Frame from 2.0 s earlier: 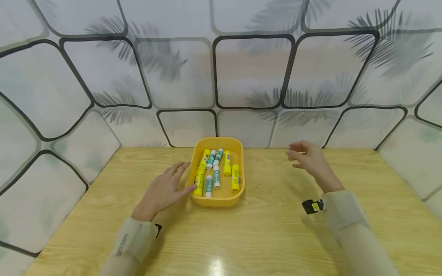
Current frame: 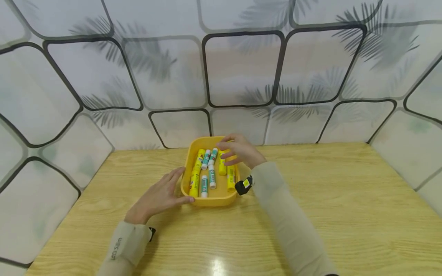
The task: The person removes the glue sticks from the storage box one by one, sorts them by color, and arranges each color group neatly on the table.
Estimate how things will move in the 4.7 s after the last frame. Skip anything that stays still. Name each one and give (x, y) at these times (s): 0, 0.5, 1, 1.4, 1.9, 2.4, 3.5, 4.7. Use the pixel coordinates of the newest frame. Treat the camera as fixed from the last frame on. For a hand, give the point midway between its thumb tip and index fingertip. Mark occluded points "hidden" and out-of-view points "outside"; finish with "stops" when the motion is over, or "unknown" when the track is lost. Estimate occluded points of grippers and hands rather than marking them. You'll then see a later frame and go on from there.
green and white glue stick: (211, 176) (211, 176) (211, 176) (211, 176) (211, 176) (208, 179) (204, 176) (218, 155)
right hand: (219, 144) (212, 151) (210, 155) (208, 154) (204, 160) (203, 166) (203, 164) (216, 147)

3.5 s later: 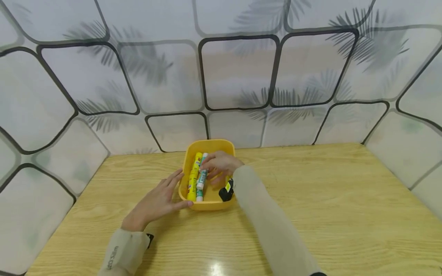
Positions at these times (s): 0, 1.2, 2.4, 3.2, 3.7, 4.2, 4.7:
green and white glue stick: (202, 179) (215, 158) (236, 160) (252, 163) (262, 165) (269, 167) (274, 171)
right hand: (200, 167) (213, 150) (234, 151) (248, 155) (258, 157) (265, 159) (270, 162)

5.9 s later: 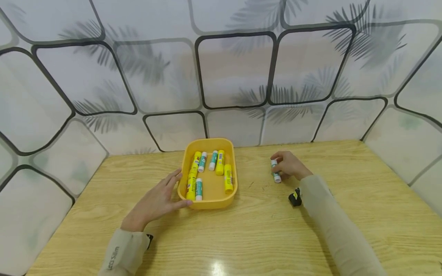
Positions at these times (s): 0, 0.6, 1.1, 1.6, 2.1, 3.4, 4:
right hand: (271, 165) (270, 164) (272, 163) (267, 146) (251, 139) (208, 153) (202, 161)

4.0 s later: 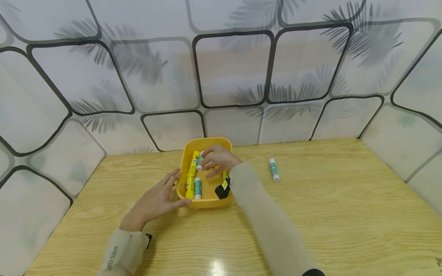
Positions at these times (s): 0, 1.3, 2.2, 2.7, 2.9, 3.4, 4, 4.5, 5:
green and white glue stick: (198, 189) (198, 189) (199, 190) (200, 181) (203, 177) (209, 168) (209, 169) (215, 158) (223, 155)
right hand: (200, 160) (198, 175) (193, 182) (196, 169) (199, 164) (203, 159) (206, 160) (212, 152) (218, 149)

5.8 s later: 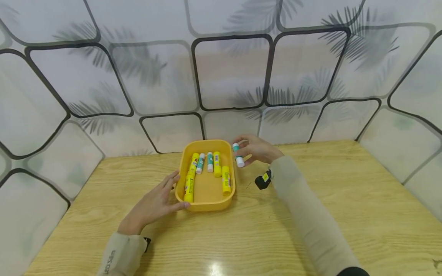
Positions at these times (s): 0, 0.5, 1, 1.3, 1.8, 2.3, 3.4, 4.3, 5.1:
green and white glue stick: (238, 155) (249, 153) (264, 153) (273, 154) (281, 161) (281, 164) (282, 170) (281, 171) (277, 171)
right hand: (233, 148) (244, 145) (259, 145) (267, 147) (275, 154) (276, 159) (276, 166) (275, 167) (278, 162)

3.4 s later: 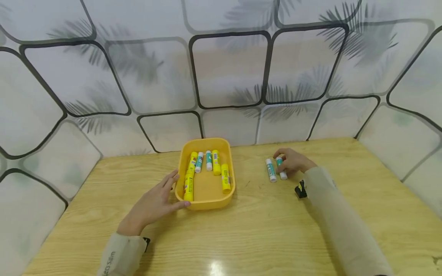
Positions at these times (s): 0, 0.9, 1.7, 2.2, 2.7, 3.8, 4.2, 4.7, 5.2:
right hand: (275, 164) (274, 165) (277, 160) (278, 151) (262, 136) (218, 140) (207, 147) (198, 152) (191, 160)

